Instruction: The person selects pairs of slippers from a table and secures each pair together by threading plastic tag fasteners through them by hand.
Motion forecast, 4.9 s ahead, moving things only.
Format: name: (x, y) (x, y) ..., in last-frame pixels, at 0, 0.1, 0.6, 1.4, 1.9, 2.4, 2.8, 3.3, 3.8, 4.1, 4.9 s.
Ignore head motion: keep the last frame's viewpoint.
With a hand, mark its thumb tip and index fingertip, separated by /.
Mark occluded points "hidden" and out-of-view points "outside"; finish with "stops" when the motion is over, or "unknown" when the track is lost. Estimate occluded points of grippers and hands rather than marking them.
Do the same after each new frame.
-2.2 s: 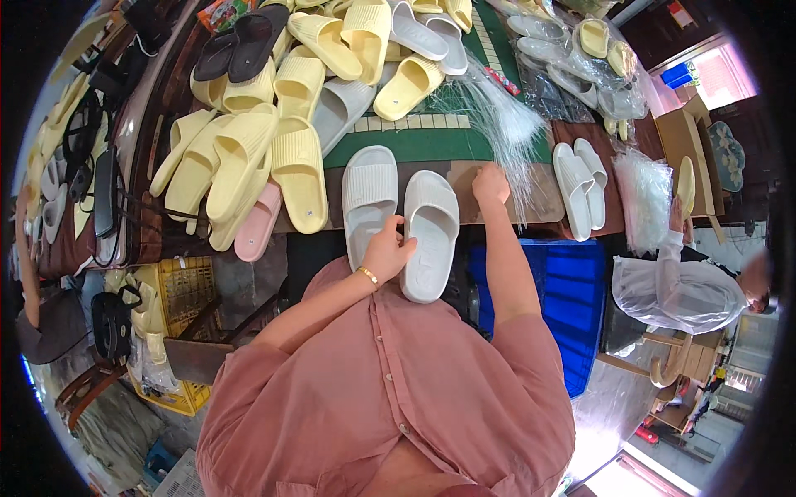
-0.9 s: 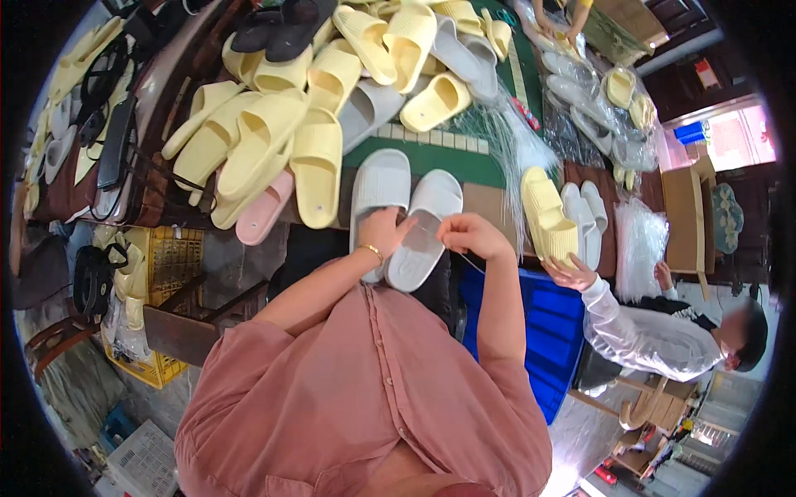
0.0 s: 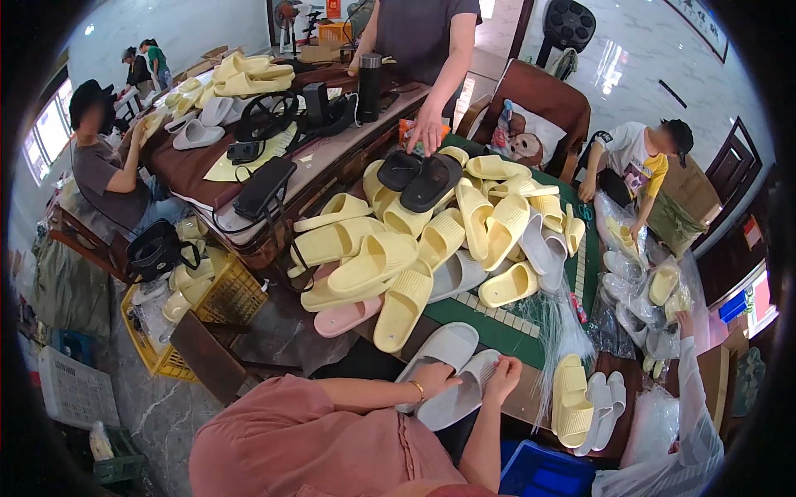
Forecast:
clear plastic tag fastener: (488, 368) (491, 360) (490, 327) (456, 333) (454, 334) (455, 335) (456, 335) (453, 334) (451, 336) (455, 338) (466, 343)
left hand: (461, 381)/(448, 375) (460, 380)/(446, 375) (459, 381)/(446, 374) (451, 367)/(444, 374) (450, 367)/(449, 367) (447, 375)/(445, 374) (441, 364)/(440, 366) (439, 363)/(439, 364) (441, 362)/(440, 364) (446, 367)/(444, 370) (452, 365)/(449, 371)
right hand: (506, 360)/(504, 359) (506, 353)/(503, 354) (512, 325)/(512, 325) (463, 333)/(463, 332) (462, 334)/(463, 333) (466, 333)/(468, 333) (462, 336)/(461, 334) (456, 336)/(453, 335) (454, 338)/(454, 336) (461, 341)/(458, 338) (472, 344)/(470, 338)

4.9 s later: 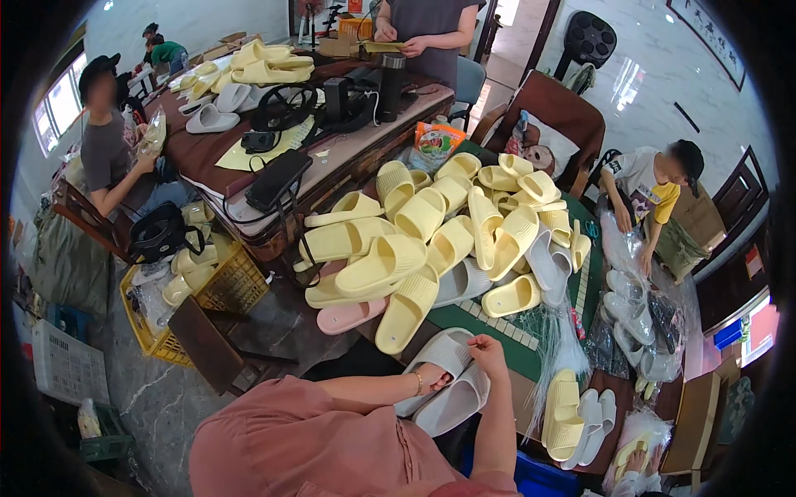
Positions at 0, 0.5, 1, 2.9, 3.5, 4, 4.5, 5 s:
clear plastic tag fastener: (465, 349) (483, 379) hidden hidden hidden (478, 379) (456, 373) (449, 379)
left hand: (449, 370)/(446, 375) (448, 366)/(445, 372) (427, 368)/(422, 370) (454, 398)/(449, 397) (474, 395)/(468, 395) (470, 398)/(465, 400) (457, 378)/(455, 384) (444, 369)/(440, 378)
right hand: (471, 350)/(470, 344) (500, 385)/(498, 378) (494, 420)/(494, 423) (478, 362)/(475, 368) (483, 367)/(479, 369) (488, 365)/(486, 368) (467, 381)/(466, 370) (461, 382)/(461, 382)

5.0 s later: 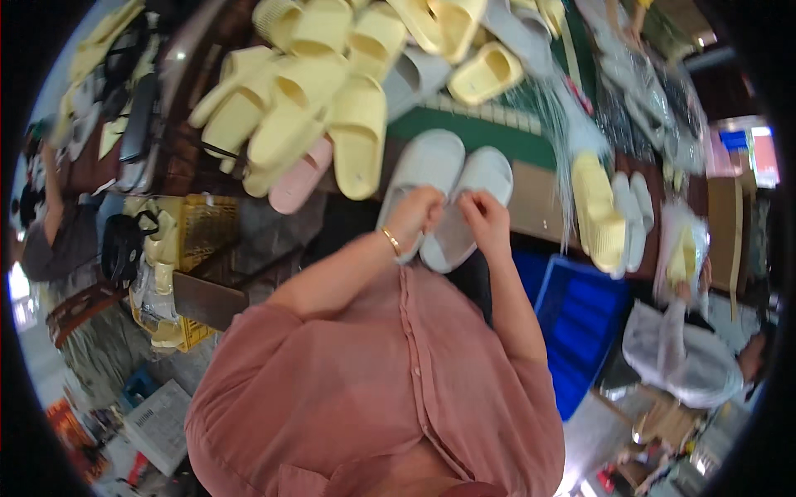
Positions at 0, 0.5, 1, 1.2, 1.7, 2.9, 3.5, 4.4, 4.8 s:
light gray slipper: (422, 180) (422, 180) (422, 180) (422, 180) (422, 180) (422, 180) (422, 180) (428, 186) (404, 122)
light gray slipper: (469, 207) (469, 207) (469, 207) (469, 207) (469, 207) (469, 207) (469, 207) (470, 211) (455, 168)
clear plastic tag fastener: (450, 204) (454, 215) (449, 218) (449, 219) (449, 224) (444, 214) (438, 223) hidden hidden
left hand: (438, 195)/(438, 207) (443, 207)/(441, 199) (443, 206)/(440, 196) (444, 208)/(440, 197) (444, 213)/(442, 209) (442, 216)/(439, 225) (437, 218)/(430, 227) (461, 212)/(441, 208) (446, 137)/(418, 138)
right hand: (466, 202)/(466, 203) (463, 222)/(463, 219) (454, 228)/(456, 226) (455, 228)/(457, 225) (455, 228)/(454, 225) (449, 217)/(451, 216) (441, 223)/(446, 222) (500, 223)/(502, 212) (527, 229)/(528, 222)

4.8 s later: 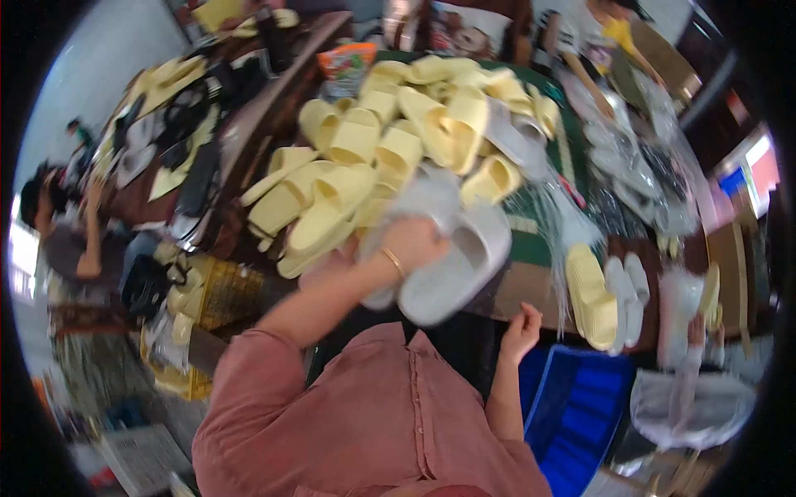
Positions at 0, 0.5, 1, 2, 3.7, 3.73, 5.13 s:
light gray slipper: (410, 224) (325, 100) stops
light gray slipper: (455, 263) (381, 81) stops
pale yellow slipper: (587, 286) (583, 277) (589, 263) (470, 269) (433, 293) stops
pale yellow slipper: (597, 313) (594, 305) (598, 290) (495, 279) (477, 296) stops
left hand: (442, 237)/(420, 238) (383, 222)/(378, 203) (424, 307)/(426, 287) (439, 279)/(431, 277) (418, 298)/(415, 274) (417, 298)/(413, 276) (423, 305)/(422, 292)
right hand: (520, 312)/(520, 305) (579, 304)/(599, 304) (604, 292)/(628, 301) (509, 292)/(534, 270) (538, 273)/(547, 268) (545, 271)/(553, 267) (596, 253)/(594, 253)

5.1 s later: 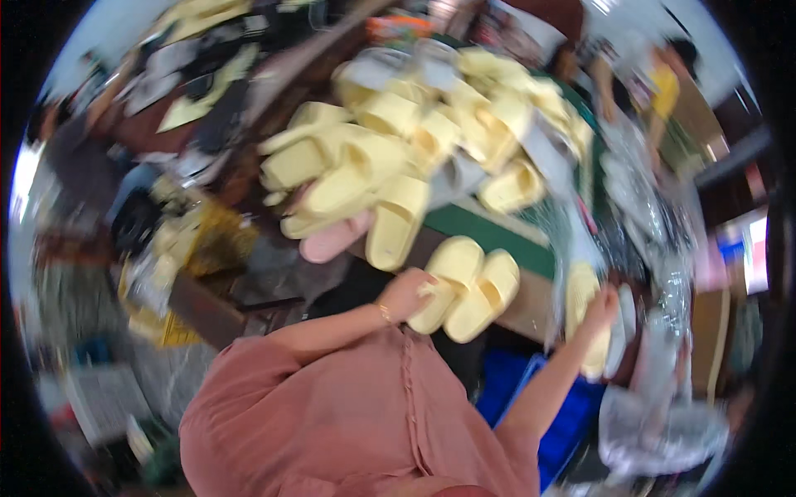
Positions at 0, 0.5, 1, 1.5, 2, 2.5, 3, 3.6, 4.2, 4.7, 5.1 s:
pale yellow slipper: (444, 283) (449, 281) (447, 280) (447, 278) (448, 277) (450, 275) (444, 270) stops
clear plastic tag fastener: hidden (535, 250) (502, 240) (479, 244) (473, 246) (495, 251) (487, 295) (517, 245) (492, 267) (485, 255) (469, 284)
left hand: (430, 295)/(432, 282) (451, 296)/(453, 288) (454, 300)/(455, 288) (458, 291)/(450, 290) (463, 286)/(459, 295) (458, 282)/(452, 288) (447, 272)/(451, 281) (468, 299)/(471, 303) (487, 296)/(481, 299) (471, 287)/(467, 292) (470, 279)/(467, 288)
right hand: (602, 290)/(601, 289) (561, 246)/(561, 245) (531, 224)/(530, 224) (482, 240)/(481, 241) (477, 244)/(477, 243) (507, 251)/(503, 248) (513, 312)/(510, 310) (530, 246)/(530, 246) (495, 270)/(495, 269) (496, 256)/(494, 249) (473, 293)/(475, 280)

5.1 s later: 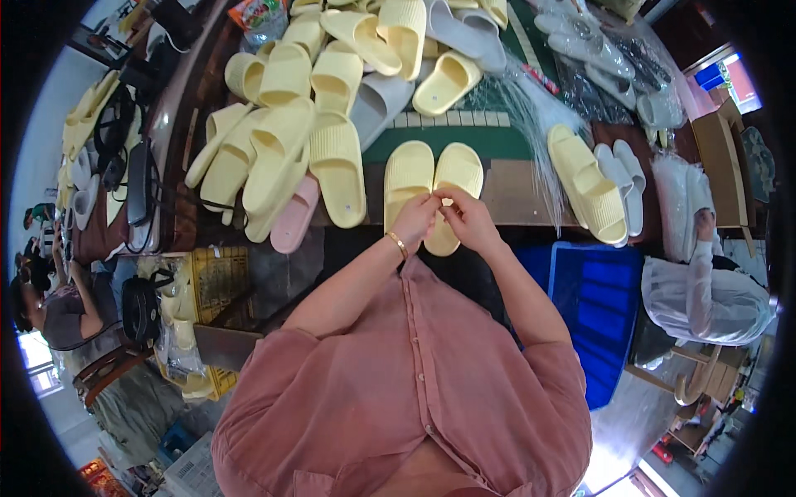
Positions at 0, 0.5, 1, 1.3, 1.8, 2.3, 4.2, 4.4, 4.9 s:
clear plastic tag fastener: (439, 203) (430, 216) (433, 218) (433, 218) (433, 218) (434, 219) (433, 218) (437, 212) (435, 221)
left hand: (438, 197)/(441, 207) (415, 209)/(417, 216) (421, 208)/(423, 206) (419, 206)/(422, 206) (419, 208)/(422, 208) (422, 210)/(425, 210) (430, 211)/(429, 208) (427, 209)/(426, 207) (432, 215)/(431, 216)
right hand: (446, 210)/(443, 196) (443, 219)/(444, 217) (443, 225)/(444, 221) (442, 226)/(443, 223) (441, 227)/(443, 224) (441, 228)/(442, 224) (434, 223)/(437, 224) (447, 213)/(450, 215) (440, 224)/(444, 227)

